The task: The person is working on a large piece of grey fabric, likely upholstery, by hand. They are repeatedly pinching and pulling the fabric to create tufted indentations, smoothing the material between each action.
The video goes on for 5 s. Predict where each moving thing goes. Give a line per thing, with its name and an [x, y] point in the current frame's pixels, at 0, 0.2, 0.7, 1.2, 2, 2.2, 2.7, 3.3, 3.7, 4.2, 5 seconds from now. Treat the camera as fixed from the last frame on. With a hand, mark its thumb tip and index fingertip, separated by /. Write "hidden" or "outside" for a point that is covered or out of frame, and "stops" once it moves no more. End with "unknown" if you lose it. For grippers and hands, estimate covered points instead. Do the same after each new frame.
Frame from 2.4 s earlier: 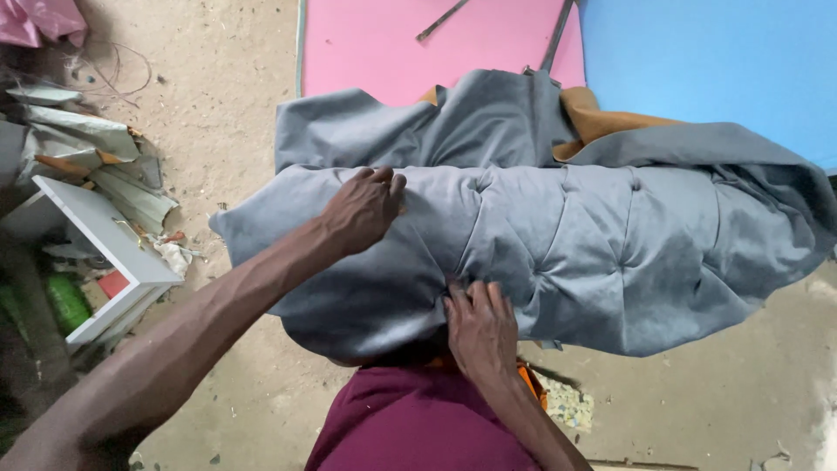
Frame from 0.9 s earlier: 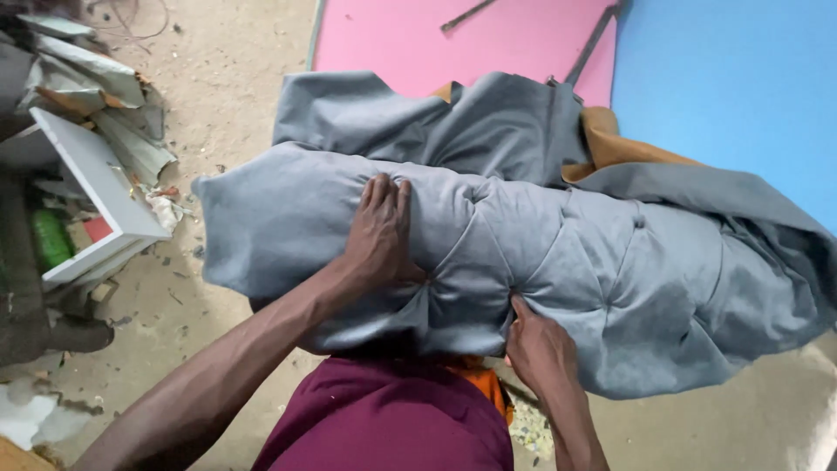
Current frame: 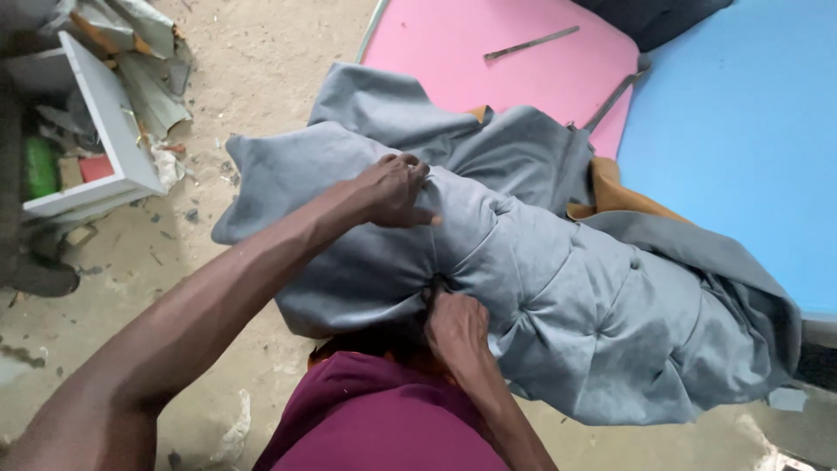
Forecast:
grey upholstery fabric: [504, 249] [513, 243] [508, 249] [509, 254] [533, 261] [534, 262] [542, 266] [530, 258] [520, 253] stops
left hand: [440, 225]/[418, 187] [448, 266]/[439, 179] [439, 270]/[437, 179] [433, 252]/[436, 176] [480, 191]/[471, 196] [481, 204]/[462, 203] [485, 228]/[469, 225] [486, 222]/[475, 220] [488, 220]/[474, 216] [509, 215]/[494, 220] [526, 262]/[500, 205]
right hand: [435, 301]/[437, 308] [451, 291]/[451, 300] [513, 225]/[493, 221] [519, 213]/[497, 207] [502, 220]/[498, 207] [502, 219]/[498, 207] [508, 216]/[499, 205] [498, 225]/[494, 216] [500, 219]/[499, 209] [510, 208]/[499, 183] [500, 328]/[505, 356]

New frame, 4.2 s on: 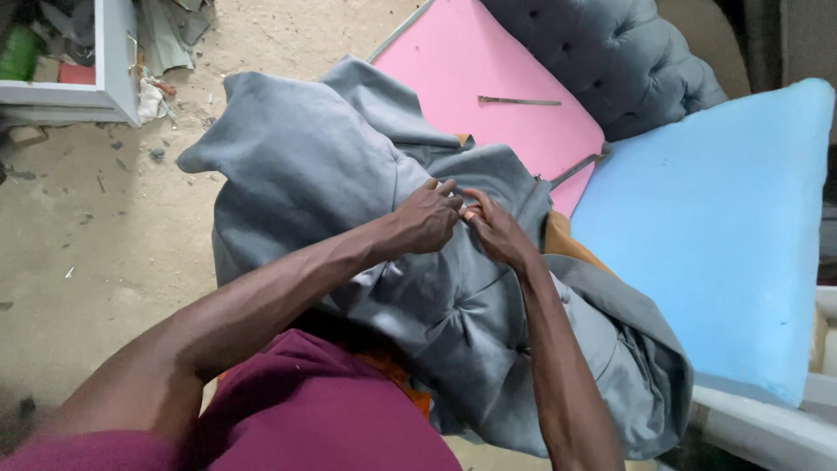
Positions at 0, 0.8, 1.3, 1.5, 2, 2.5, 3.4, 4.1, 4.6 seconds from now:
grey upholstery fabric: [464, 268] [461, 267] [462, 261] [457, 259] [456, 258] [459, 264] [460, 266] [448, 257] [419, 249]
left hand: [460, 222]/[446, 225] [466, 271]/[455, 216] [468, 288]/[454, 227] [457, 284]/[450, 221] [443, 282]/[451, 213] [446, 292]/[452, 220] [430, 214]/[429, 183] [245, 185]/[213, 180] [204, 125]/[241, 133]
right hand: [463, 216]/[459, 193] [426, 327]/[423, 356] [519, 279]/[500, 260] [510, 271]/[494, 256] [516, 267]/[500, 261] [519, 285]/[503, 267] [447, 334]/[450, 312] [387, 299]/[389, 270] [378, 226]/[381, 195]

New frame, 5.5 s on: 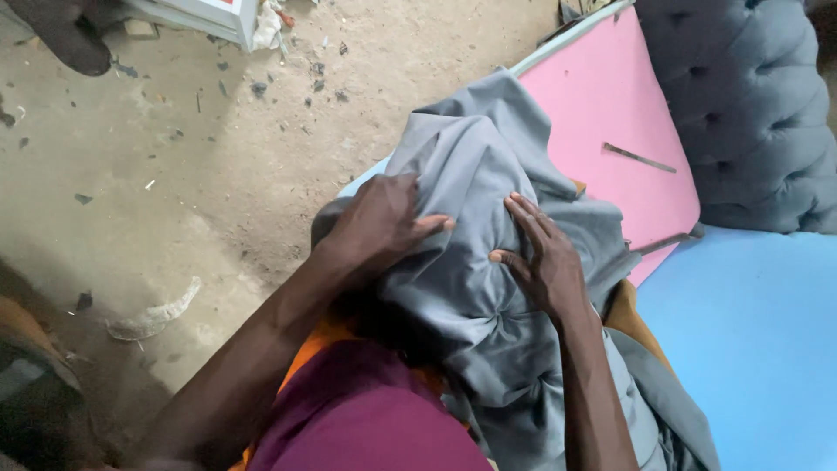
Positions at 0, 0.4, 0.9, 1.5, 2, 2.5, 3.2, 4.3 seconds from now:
grey upholstery fabric: [530, 314] [518, 323] [514, 319] [528, 320] [563, 336] [556, 335] [556, 334] [569, 332]
left hand: [456, 222]/[417, 186] [504, 276]/[509, 232] [483, 294]/[441, 244] [468, 254]/[447, 249] [452, 259]/[440, 228] [420, 232]/[415, 214] [422, 234]/[413, 227] [406, 187]/[401, 202]
right hand: [490, 256]/[504, 202] [509, 252]/[508, 202] [488, 251]/[505, 199] [493, 253]/[511, 200] [496, 256]/[521, 211] [536, 236]/[545, 209] [486, 247]/[499, 207] [507, 224]/[509, 221]

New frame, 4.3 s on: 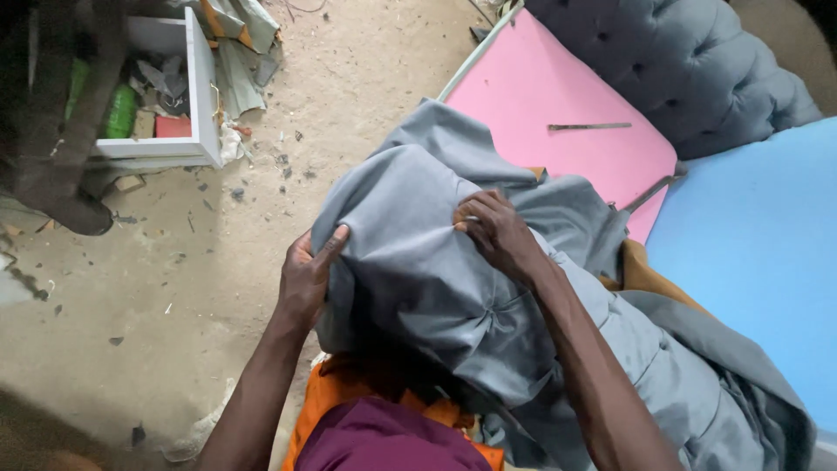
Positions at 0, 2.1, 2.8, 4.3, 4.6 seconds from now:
grey upholstery fabric: [543, 301] [522, 216] [552, 299] [540, 294] [540, 285]
left hand: [348, 225]/[349, 239] [388, 273]/[376, 276] [397, 246]/[383, 247] [359, 180]/[362, 178] [397, 177]/[404, 163]
right hand: [454, 225]/[457, 222] [502, 219]/[494, 216] [486, 228]/[485, 213] [480, 222]/[478, 223] [482, 220]/[479, 222]

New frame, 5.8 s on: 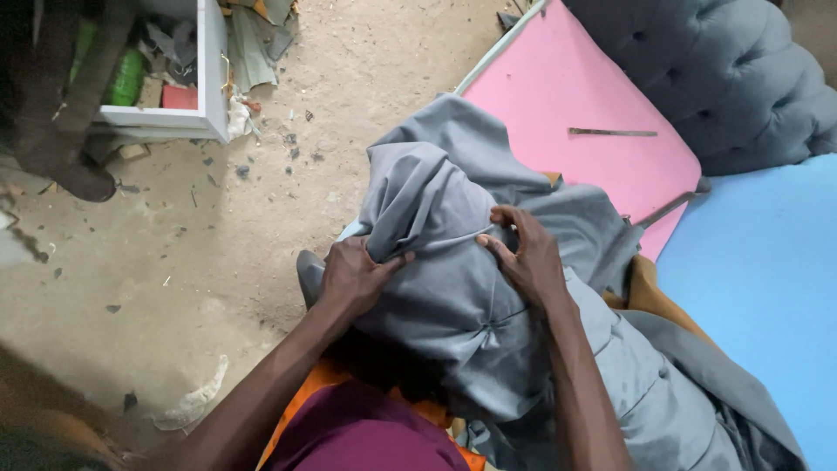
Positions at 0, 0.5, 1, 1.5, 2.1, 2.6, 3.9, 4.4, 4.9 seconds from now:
grey upholstery fabric: [543, 321] [534, 318] [531, 324] [535, 331] [536, 325] [528, 324] [412, 210] [430, 212] [445, 215]
left hand: [406, 257]/[384, 261] [394, 256]/[389, 259] [396, 264]/[386, 263] [410, 263]/[398, 267] [407, 253]/[394, 255] [381, 248]/[373, 236] [444, 229]/[445, 241] unknown
right hand: [478, 237]/[491, 211] [462, 240]/[492, 205] [458, 246]/[485, 201] [472, 245]/[470, 238] [458, 255]/[455, 236] [454, 241]/[462, 238] unknown

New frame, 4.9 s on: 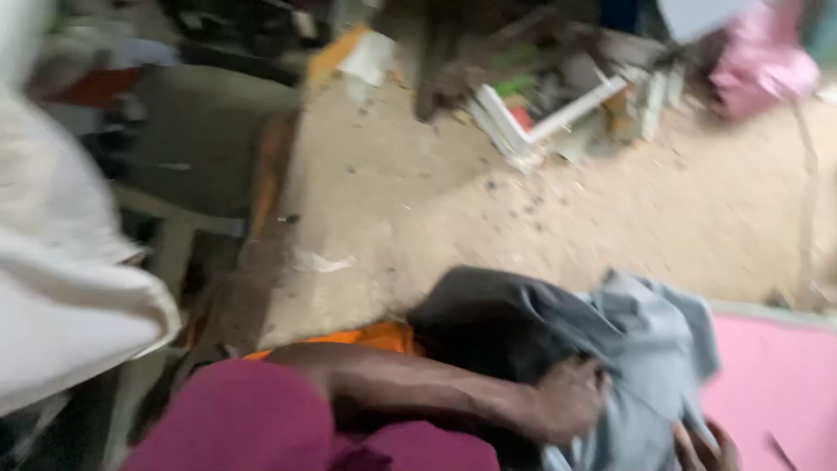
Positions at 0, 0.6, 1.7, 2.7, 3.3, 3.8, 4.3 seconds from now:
grey upholstery fabric: [621, 373] outside outside outside outside outside outside
left hand: [592, 409]/[604, 382] [572, 408]/[589, 363] [568, 405]/[588, 373] [614, 464]/[619, 461] outside/[621, 460] outside/[619, 461] [607, 457]/[649, 433]

